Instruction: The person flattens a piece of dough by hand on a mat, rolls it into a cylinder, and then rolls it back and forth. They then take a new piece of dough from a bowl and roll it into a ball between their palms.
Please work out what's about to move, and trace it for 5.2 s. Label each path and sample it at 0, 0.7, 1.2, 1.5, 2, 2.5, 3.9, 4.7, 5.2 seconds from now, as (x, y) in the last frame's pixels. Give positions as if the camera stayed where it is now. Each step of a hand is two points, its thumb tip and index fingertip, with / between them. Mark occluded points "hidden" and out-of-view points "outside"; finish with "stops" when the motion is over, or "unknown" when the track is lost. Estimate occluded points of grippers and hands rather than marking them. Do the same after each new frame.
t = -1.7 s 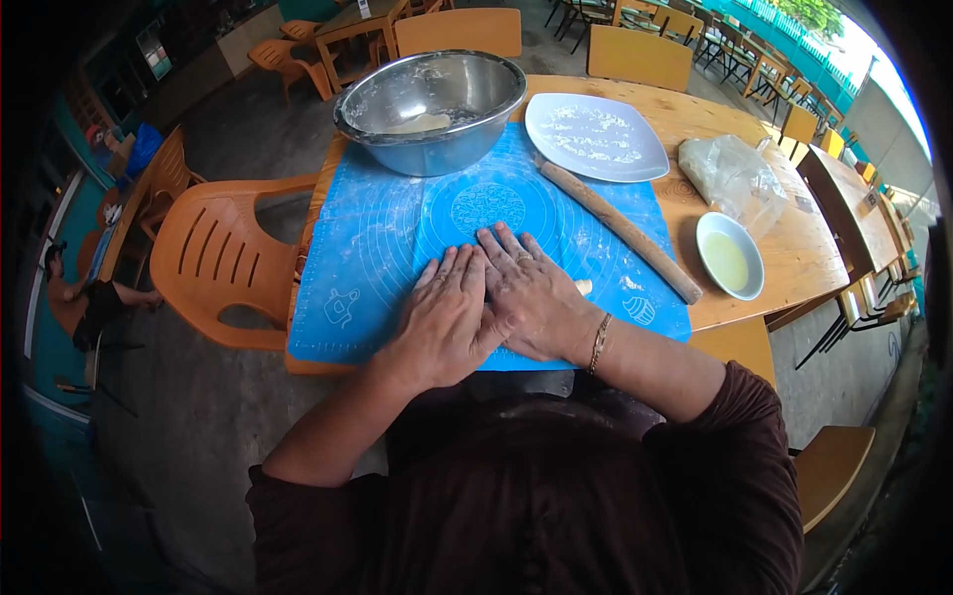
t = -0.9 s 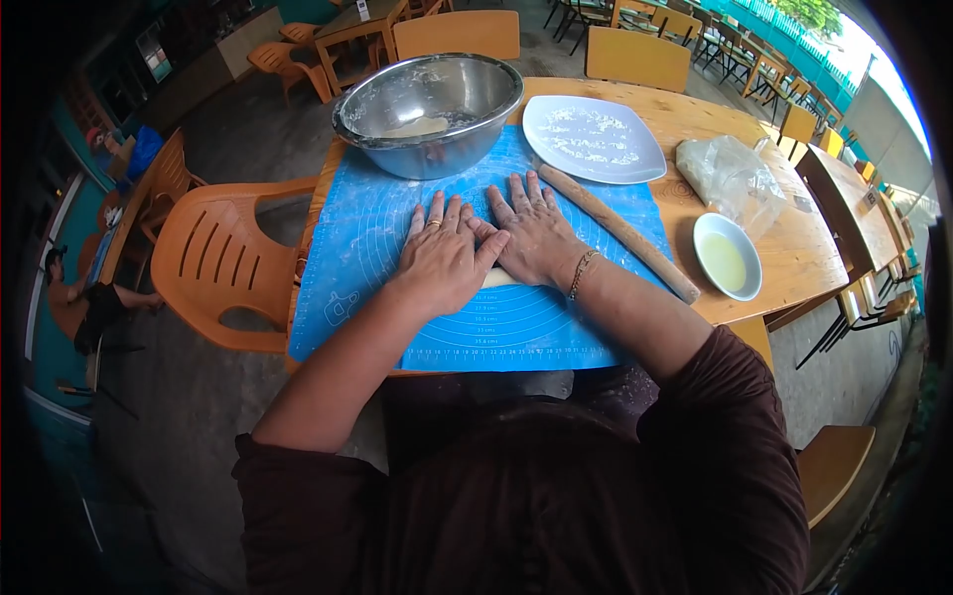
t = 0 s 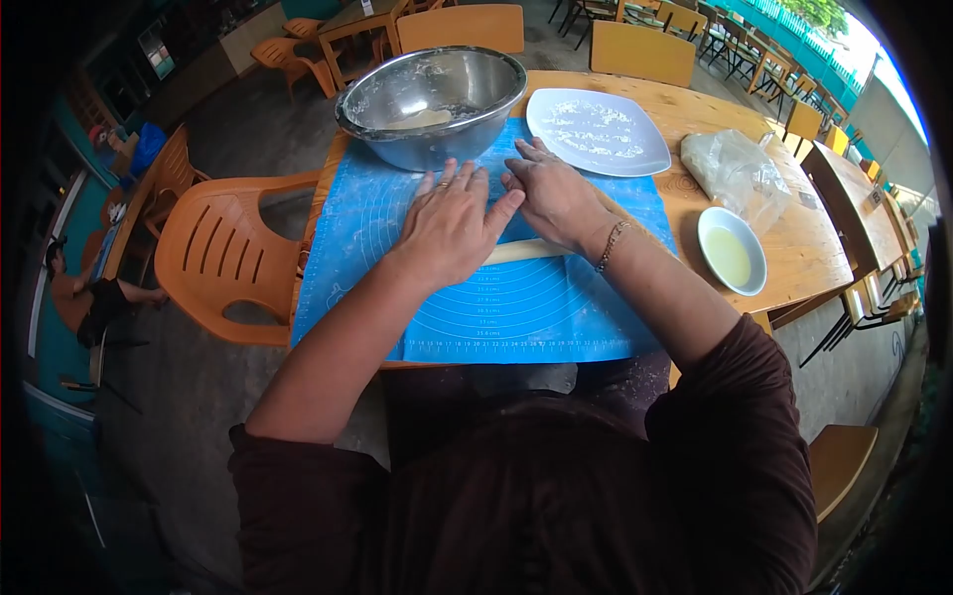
pale dough log: (500, 253) (520, 288) (530, 269) (528, 285) (520, 249) (531, 246) (489, 199) (506, 200) (503, 202)
left hand: (514, 204)/(469, 172) (566, 366)/(527, 260) (558, 314)/(523, 227) (574, 359)/(535, 254) (554, 252)/(517, 220) (540, 257)/(530, 244) (464, 156)/(481, 152) (449, 151)/(478, 159) (461, 162)/(473, 164)
right hand: (504, 185)/(509, 165) (532, 323)/(541, 251) (526, 284)/(539, 221) (535, 327)/(544, 251) (521, 230)/(520, 199) (558, 186)/(558, 185) (520, 220)/(514, 239) (552, 212)/(535, 222) (542, 236)/(526, 235)

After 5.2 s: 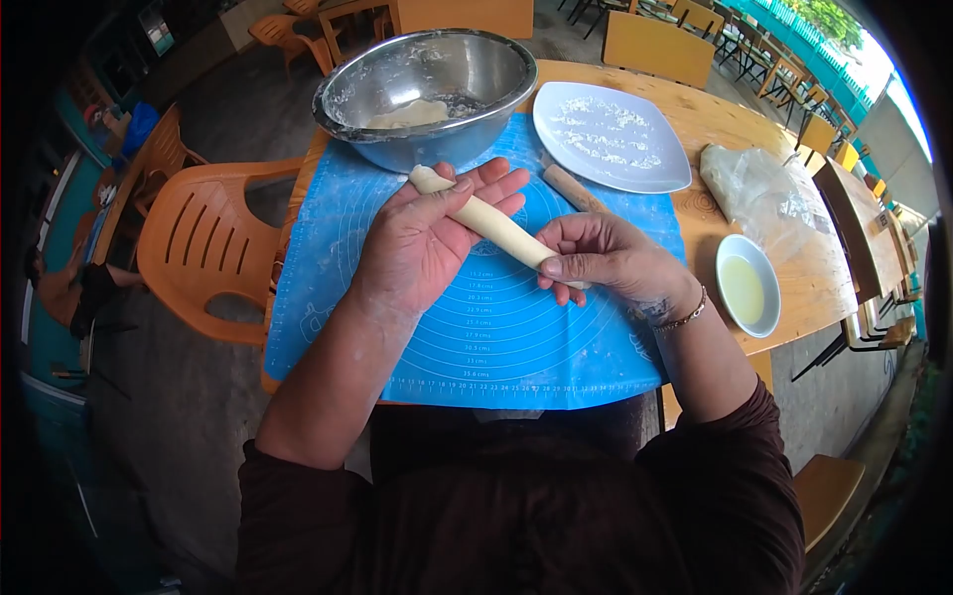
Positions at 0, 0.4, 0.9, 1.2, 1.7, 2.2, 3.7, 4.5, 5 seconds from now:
pale dough log: (502, 231) (490, 253) (489, 264) (490, 262) (494, 268) (495, 270) (502, 269) (493, 271) (493, 271)
left hand: (452, 179)/(467, 183) (458, 215)/(456, 201) (447, 260)/(454, 239) (493, 271)/(500, 240) (480, 281)/(491, 259) (480, 285)/(491, 261) (492, 285)/(501, 257) (462, 285)/(476, 266) (452, 281)/(470, 262)
right hand: (546, 274)/(526, 267) (540, 275)/(528, 257) (544, 269)/(531, 249) (528, 265)/(523, 235) (529, 279)/(523, 254) (532, 283)/(527, 262) (526, 285)/(526, 255) (544, 284)/(529, 255) (558, 283)/(535, 255)

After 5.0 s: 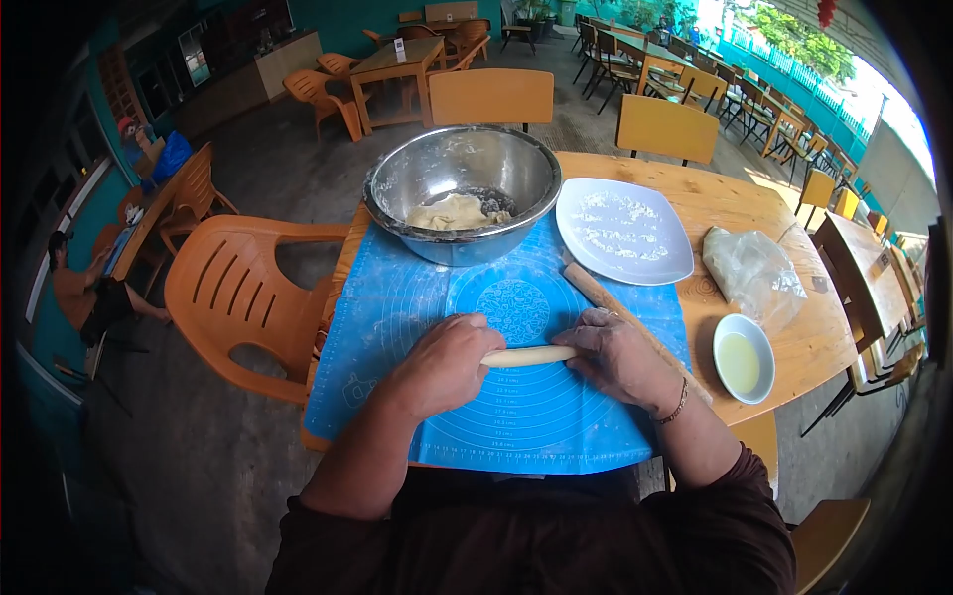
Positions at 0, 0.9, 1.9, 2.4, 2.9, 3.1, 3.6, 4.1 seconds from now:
pale dough log: (520, 357) (533, 348) (532, 349) (536, 345) (530, 350) (528, 349) (519, 353) (515, 354)
left hand: (484, 365)/(500, 349) (543, 376)/(525, 323) unknown
right hand: (574, 367)/(556, 344) (546, 362)/(546, 314) (545, 368)/(542, 321) (550, 360)/(547, 317) (553, 363)/(542, 338) (552, 363)/(542, 336) (551, 362)/(544, 337) (554, 364)/(552, 348)

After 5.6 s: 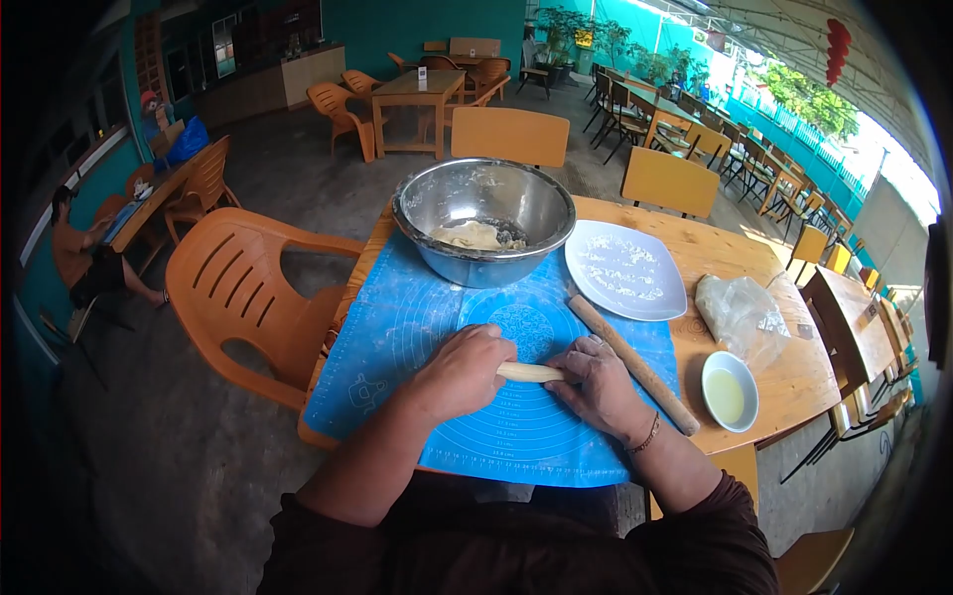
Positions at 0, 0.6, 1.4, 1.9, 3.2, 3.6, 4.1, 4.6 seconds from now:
left hand: (501, 375)/(510, 362) (486, 373)/(496, 361) (538, 380)/(531, 346) (551, 388)/(528, 342) (551, 360)/(505, 331) (546, 349)/(500, 319) (537, 354)/(487, 333) (550, 373)/(509, 331)
right hand: (555, 387)/(550, 369) (558, 380)/(551, 360) (555, 381)/(552, 344) (552, 387)/(551, 339) (552, 369)/(559, 333) (550, 374)/(558, 334) (544, 376)/(550, 339) (545, 383)/(546, 340)

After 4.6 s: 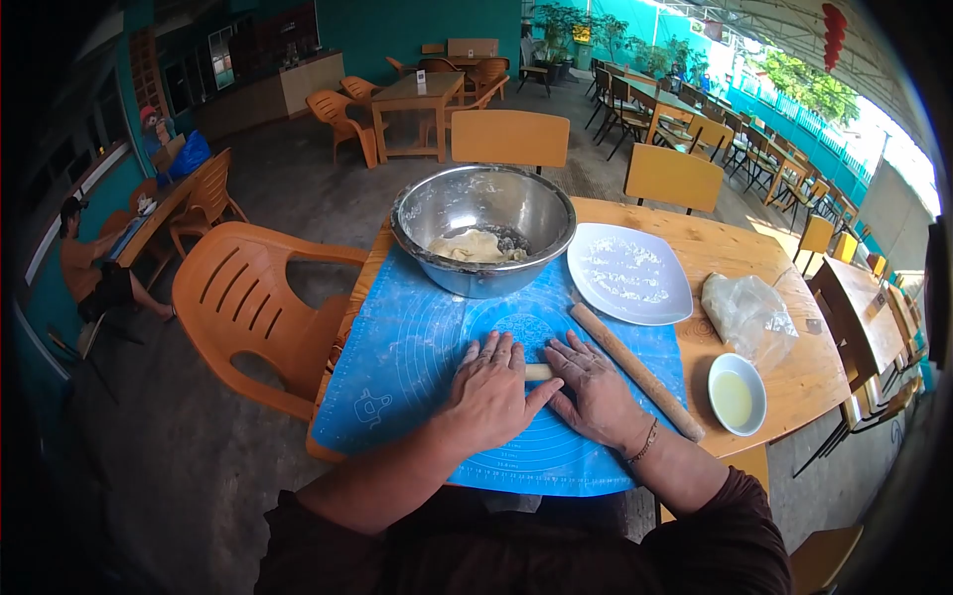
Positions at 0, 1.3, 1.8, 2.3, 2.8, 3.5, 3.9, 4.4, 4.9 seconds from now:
pale dough log: (535, 372) (537, 372) (537, 372) (537, 373) (539, 384) (534, 372) (542, 401) (541, 401) (536, 378)
left hand: (553, 384)/(512, 342) (556, 392)/(516, 351) (556, 398)/(515, 350) (553, 379)/(522, 340) (550, 411)/(524, 364) (548, 387)/(515, 342) (552, 470)/(528, 392) (556, 469)/(529, 391) (554, 414)/(522, 351)
right hand: (548, 393)/(549, 349) (550, 393)/(548, 351) (550, 402)/(552, 351) (547, 392)/(549, 349) (553, 410)/(551, 369) (545, 385)/(546, 347) (551, 440)/(557, 393) (550, 430)/(554, 386) (539, 392)/(545, 353)

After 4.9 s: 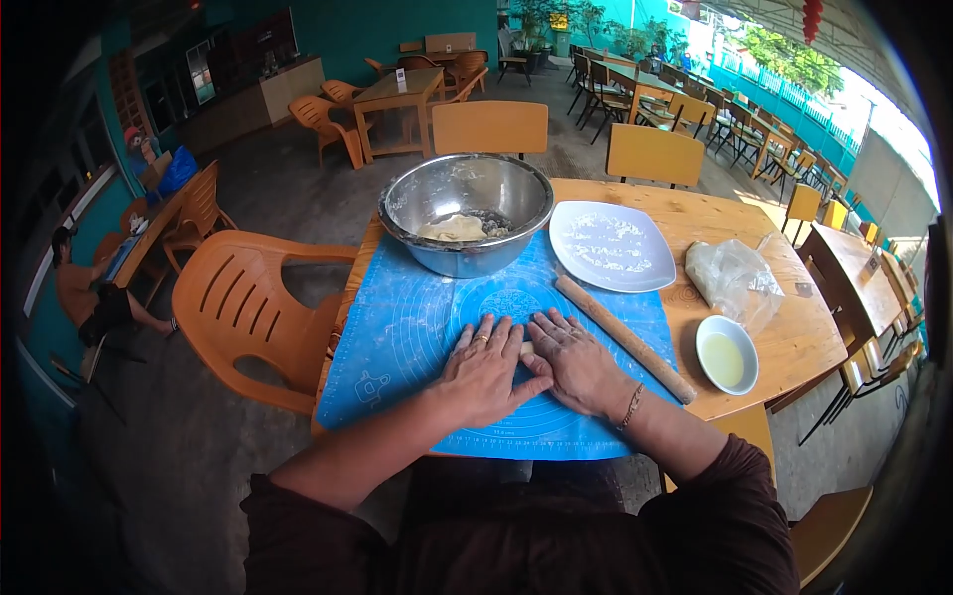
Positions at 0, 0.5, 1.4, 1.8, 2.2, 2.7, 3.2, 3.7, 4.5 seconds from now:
pale dough log: (526, 348) (529, 352) (521, 359) (512, 357) (501, 346) (507, 348) (517, 356) (527, 361) (528, 385)
left hand: (545, 381)/(511, 324) (552, 392)/(519, 324) (534, 399)/(506, 332) (529, 393)/(500, 318) (508, 341)/(482, 318) (539, 380)/(494, 316) (552, 420)/(512, 342) (535, 402)/(495, 342) (486, 391)/(492, 376)
right hand: (529, 361)/(533, 324) (531, 371)/(533, 331) (532, 379)/(536, 339) (533, 373)/(535, 332) (514, 370)/(510, 331) (510, 372)/(511, 325) (525, 402)/(524, 352) (555, 398)/(561, 353) (579, 392)/(570, 374)

